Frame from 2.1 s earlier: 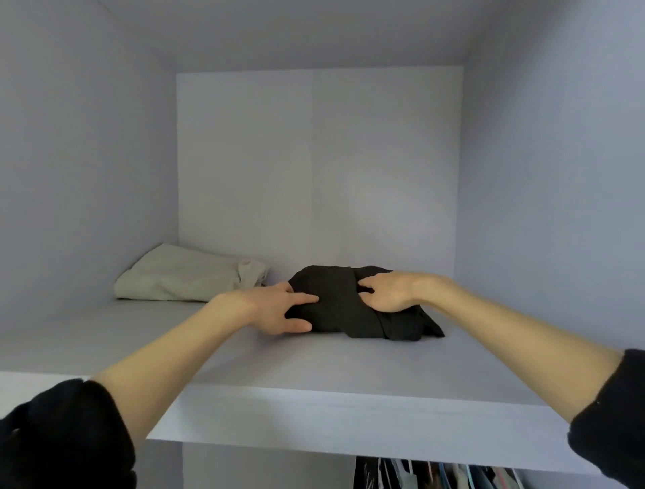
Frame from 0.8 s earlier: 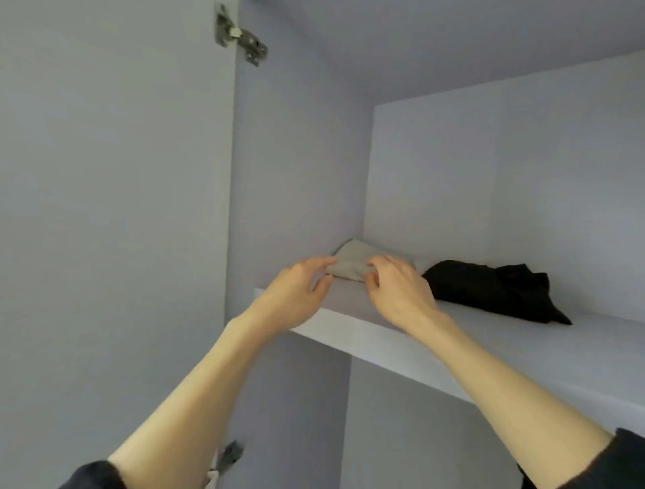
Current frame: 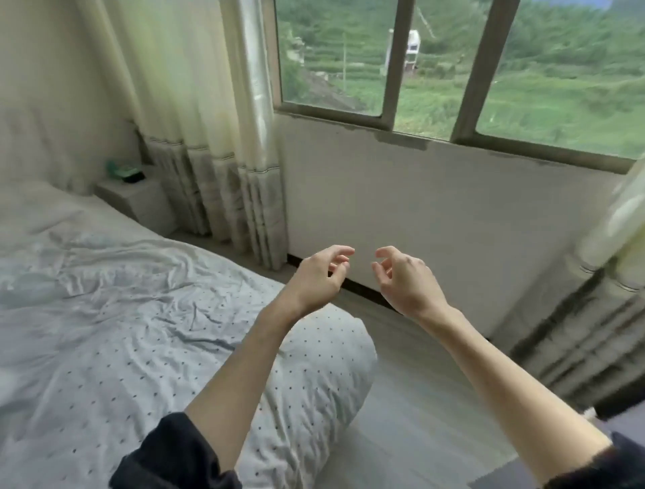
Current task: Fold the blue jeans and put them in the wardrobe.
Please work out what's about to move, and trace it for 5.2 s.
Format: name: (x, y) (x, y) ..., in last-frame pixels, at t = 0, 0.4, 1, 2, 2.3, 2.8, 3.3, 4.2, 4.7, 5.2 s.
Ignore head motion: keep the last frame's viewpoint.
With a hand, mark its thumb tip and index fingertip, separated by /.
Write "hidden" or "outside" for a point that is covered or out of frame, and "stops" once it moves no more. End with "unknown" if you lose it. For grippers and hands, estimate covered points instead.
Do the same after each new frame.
blue jeans: hidden outside outside outside outside outside (46, 461) (119, 428) (158, 369) (204, 290)
left hand: (346, 263)/(356, 251) (138, 310)/(145, 300) outside outside outside (52, 402)/(45, 397) (143, 438)/(146, 438) (96, 395)/(60, 398) (120, 334)/(103, 323) (175, 239)/(168, 230)
right hand: (373, 260)/(373, 249) (169, 294)/(169, 286) outside outside outside (76, 368)/(71, 374) (182, 390)/(182, 399) (185, 319)/(192, 318) (223, 301)/(227, 303) (247, 249)/(251, 249)

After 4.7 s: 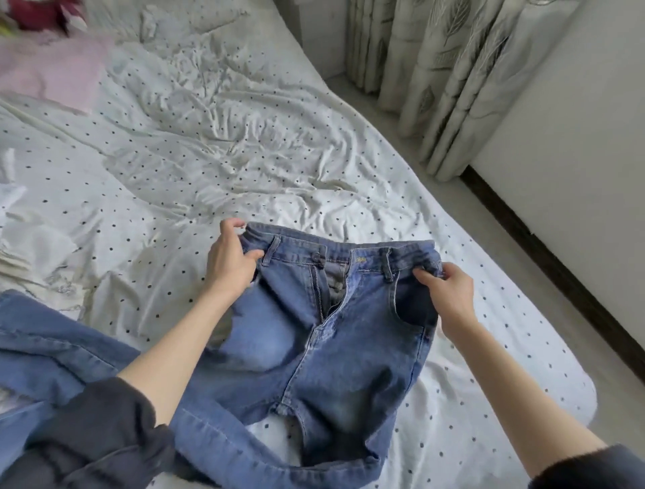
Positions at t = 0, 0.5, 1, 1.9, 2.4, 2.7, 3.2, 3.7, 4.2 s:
blue jeans: (292, 348) (394, 231) (362, 250) (271, 321) (291, 330) (269, 369) (243, 383) (233, 377) (216, 386)
left hand: (259, 252)/(242, 225) (376, 111)/(370, 87) (330, 252)/(328, 232) (219, 387)/(236, 350) (222, 485)/(231, 487) outside outside outside outside
right hand: (415, 270)/(420, 275) (487, 176)/(495, 179) (393, 271)/(393, 253) (355, 393)/(354, 387) (398, 424)/(398, 416) (365, 465)/(358, 437) outside outside outside

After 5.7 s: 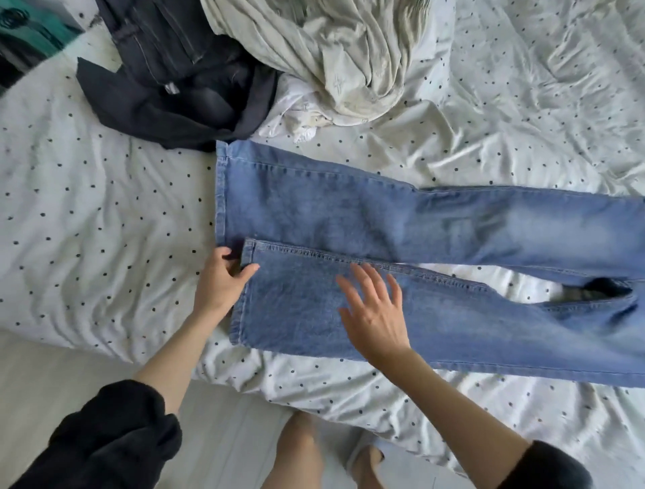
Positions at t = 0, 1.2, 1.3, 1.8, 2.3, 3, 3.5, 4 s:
blue jeans: (453, 308) (444, 247) (447, 243) (452, 237) (483, 245) (494, 312) (513, 318) (580, 316)
left hand: (257, 267)/(235, 257) (228, 239)/(209, 232) (230, 208)/(215, 206) (214, 210)/(206, 224) (326, 287)/(334, 275) (502, 293)/(486, 285) (505, 387)/(505, 347) (530, 330)/(534, 324)
right hand: (345, 318)/(346, 285) (355, 279)/(353, 250) (362, 253)/(366, 220) (344, 247)/(354, 208) (395, 324)/(398, 290) (591, 383)/(600, 342) (612, 372)/(617, 332) outside

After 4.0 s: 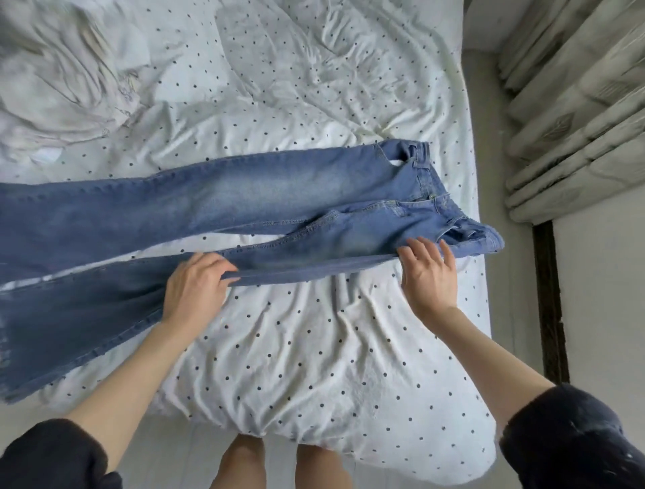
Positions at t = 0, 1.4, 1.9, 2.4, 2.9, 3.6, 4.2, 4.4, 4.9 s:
blue jeans: (267, 257) (262, 176) (268, 184) (262, 192) (259, 194) (208, 200) (164, 203) (153, 201) (142, 198)
left hand: (223, 280)/(231, 274) (246, 189)/(253, 185) (271, 212)/(282, 198) (238, 224)/(249, 217) (228, 244)/(239, 217) (80, 274)/(80, 264) (13, 248)/(21, 242) outside outside
right hand: (415, 274)/(409, 265) (362, 192)/(363, 184) (322, 222)/(342, 219) (350, 240)/(354, 244) (317, 230)/(325, 213) (156, 230)/(158, 226) (65, 202)/(75, 190) (48, 198)/(68, 193) (60, 180)/(71, 182)

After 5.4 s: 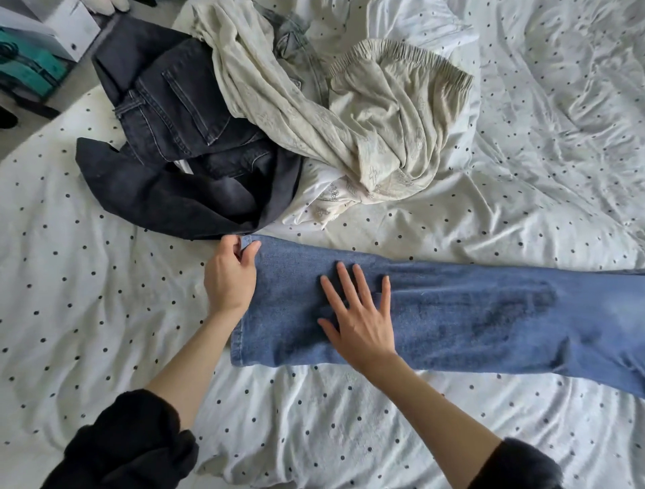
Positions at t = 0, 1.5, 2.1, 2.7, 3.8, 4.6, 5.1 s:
blue jeans: (479, 318) (574, 324) (537, 319) (599, 338) outside outside outside
left hand: (253, 239)/(239, 248) (457, 299)/(443, 272) (366, 344)/(355, 330) (396, 324)/(397, 311) (481, 305)/(474, 300) outside outside
right hand: (320, 321)/(325, 278) (505, 348)/(491, 323) (402, 348)/(403, 302) (460, 360)/(452, 339) (548, 346)/(556, 301) outside/(631, 319) outside

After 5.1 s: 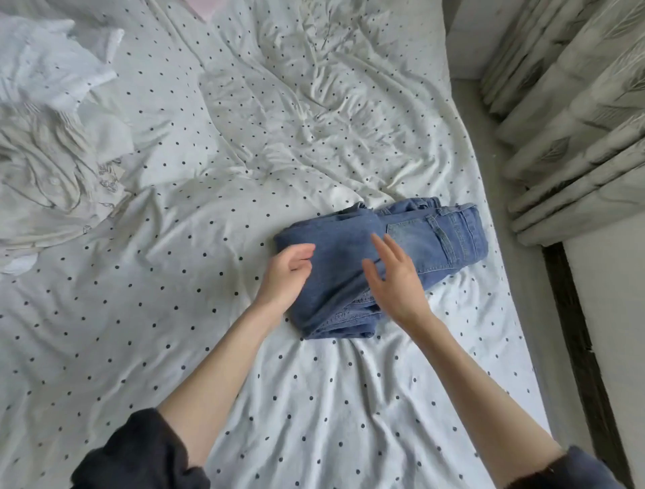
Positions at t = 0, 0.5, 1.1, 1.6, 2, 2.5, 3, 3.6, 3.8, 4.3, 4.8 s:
blue jeans: (368, 262) (370, 263) (258, 310) (291, 312) (313, 308) (313, 308) (313, 308) (313, 308) (311, 309) (262, 314) (263, 315)
left hand: (305, 264)/(312, 245) (307, 270)/(299, 264) (151, 314)/(151, 295) (264, 295)/(271, 278) (302, 339)/(320, 293) (306, 314)/(310, 273) (312, 309)/(311, 272) (270, 300)/(267, 306) (268, 300)/(267, 298) (213, 284)/(212, 285) (213, 286)/(212, 285)
right hand: (364, 258)/(374, 230) (349, 279)/(356, 252) (218, 353)/(219, 316) (316, 300)/(287, 313) (347, 315)/(354, 280) (326, 307)/(344, 283) (330, 304)/(344, 281) (358, 284)/(355, 284) (357, 283)/(350, 286) (316, 304)/(313, 306) (314, 302)/(308, 305)

